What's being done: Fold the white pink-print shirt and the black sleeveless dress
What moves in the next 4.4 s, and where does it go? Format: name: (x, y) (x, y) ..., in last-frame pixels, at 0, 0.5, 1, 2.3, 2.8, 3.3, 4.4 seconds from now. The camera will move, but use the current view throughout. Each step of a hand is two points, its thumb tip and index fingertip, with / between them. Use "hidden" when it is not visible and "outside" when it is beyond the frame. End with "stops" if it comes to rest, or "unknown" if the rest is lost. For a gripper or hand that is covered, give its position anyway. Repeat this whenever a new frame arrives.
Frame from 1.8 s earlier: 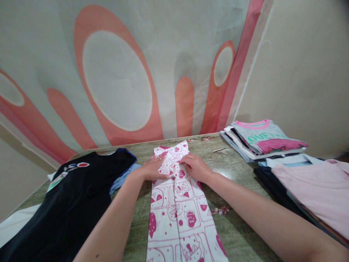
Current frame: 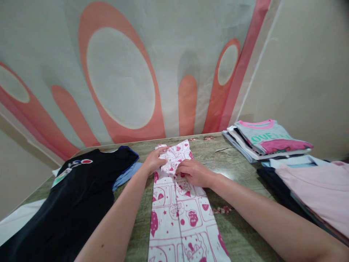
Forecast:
left hand: (167, 162)/(169, 149) (167, 161)/(164, 146) (167, 160)/(166, 146) (180, 159)/(173, 142) (169, 160)/(171, 161) (176, 187)/(179, 173) (176, 187)/(179, 174)
right hand: (186, 174)/(177, 176) (186, 174)/(174, 172) (185, 175)/(172, 171) (191, 167)/(182, 170) (192, 162)/(185, 160) (187, 153)/(180, 152) (172, 152)/(166, 154)

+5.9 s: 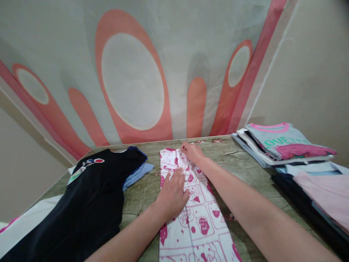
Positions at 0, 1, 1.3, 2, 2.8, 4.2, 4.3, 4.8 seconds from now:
left hand: (188, 191)/(187, 177) (188, 191)/(187, 174) (188, 193)/(187, 176) (193, 196)/(189, 177) (196, 205)/(195, 186) (183, 176)/(182, 178) stops
right hand: (181, 150)/(183, 150) (177, 154)/(177, 153) (174, 157)/(175, 148) (181, 161)/(179, 152) (192, 178)/(184, 169) (193, 179)/(188, 174) stops

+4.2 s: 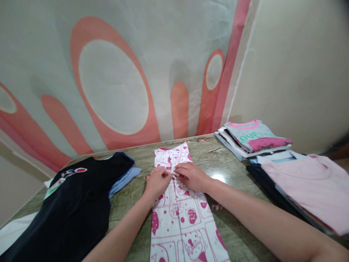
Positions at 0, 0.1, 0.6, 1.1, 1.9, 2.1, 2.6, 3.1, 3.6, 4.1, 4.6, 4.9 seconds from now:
left hand: (170, 177)/(170, 179) (170, 176)/(170, 179) (171, 176)/(170, 178) (171, 176)/(170, 176) (170, 177)/(170, 177) (171, 177)/(173, 177) (172, 175)/(172, 179) (171, 173)/(171, 177) (173, 173)/(174, 175) (172, 175)/(177, 170) (173, 175)/(175, 176) (174, 176)/(177, 176)
right hand: (180, 178)/(175, 174) (179, 179)/(175, 174) (178, 179)/(175, 174) (178, 177)/(176, 174) (181, 176)/(178, 176) (182, 174)/(179, 174) (186, 170)/(179, 171) (185, 151)/(184, 151) (183, 152)/(183, 152) (182, 151)/(179, 150) (184, 153)/(183, 150) (185, 153)/(187, 153)

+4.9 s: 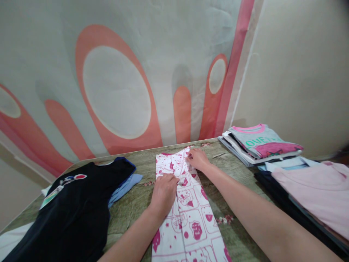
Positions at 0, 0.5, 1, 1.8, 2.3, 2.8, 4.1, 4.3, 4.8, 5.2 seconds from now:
left hand: (177, 184)/(180, 183) (173, 184)/(179, 177) (174, 185)/(179, 175) (176, 188)/(181, 184) (175, 179)/(178, 179) (177, 180)/(177, 182) (186, 195)/(187, 182) (182, 194)/(187, 182) (182, 191)/(188, 181) (182, 200)/(186, 181)
right hand: (188, 158)/(190, 158) (187, 156)/(186, 154) (176, 167)/(174, 167) (173, 172)/(173, 166) (173, 171)/(173, 165) (173, 169)/(173, 163) unknown

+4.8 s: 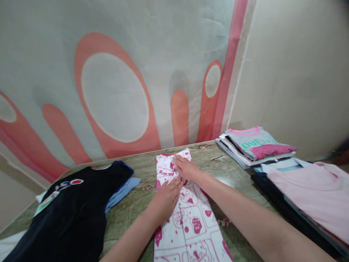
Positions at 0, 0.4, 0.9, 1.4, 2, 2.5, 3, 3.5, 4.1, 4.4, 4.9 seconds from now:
left hand: (180, 194)/(186, 184) (181, 204)/(184, 185) (181, 210)/(184, 188) (181, 202)/(183, 181) unknown
right hand: (176, 166)/(173, 158) (175, 168)/(173, 160) (174, 168)/(173, 159) (176, 165)/(175, 158) (176, 165)/(175, 158) (185, 160)/(184, 152) (183, 159)/(187, 152) (176, 167)/(175, 160) (173, 170)/(172, 162) (174, 169)/(172, 161) (169, 174)/(169, 164)

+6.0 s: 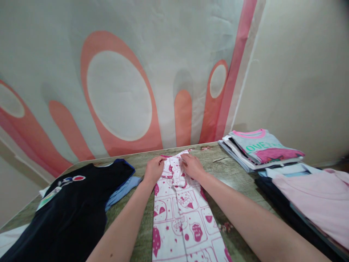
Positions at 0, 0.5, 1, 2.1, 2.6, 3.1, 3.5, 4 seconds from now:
white pink-print shirt: (183, 215) (183, 215) (183, 215) (177, 226) (177, 212) (179, 215) stops
left hand: (162, 161)/(166, 160) (172, 168)/(173, 162) (168, 167)/(171, 161) (166, 168)/(169, 161) (168, 167)/(169, 163) stops
right hand: (184, 162)/(180, 157) (191, 158)/(187, 153) (190, 157)/(188, 154) (170, 229)/(169, 217) (189, 152)/(186, 150) (183, 152)/(180, 151) (183, 149)/(183, 150) (193, 167)/(191, 163)

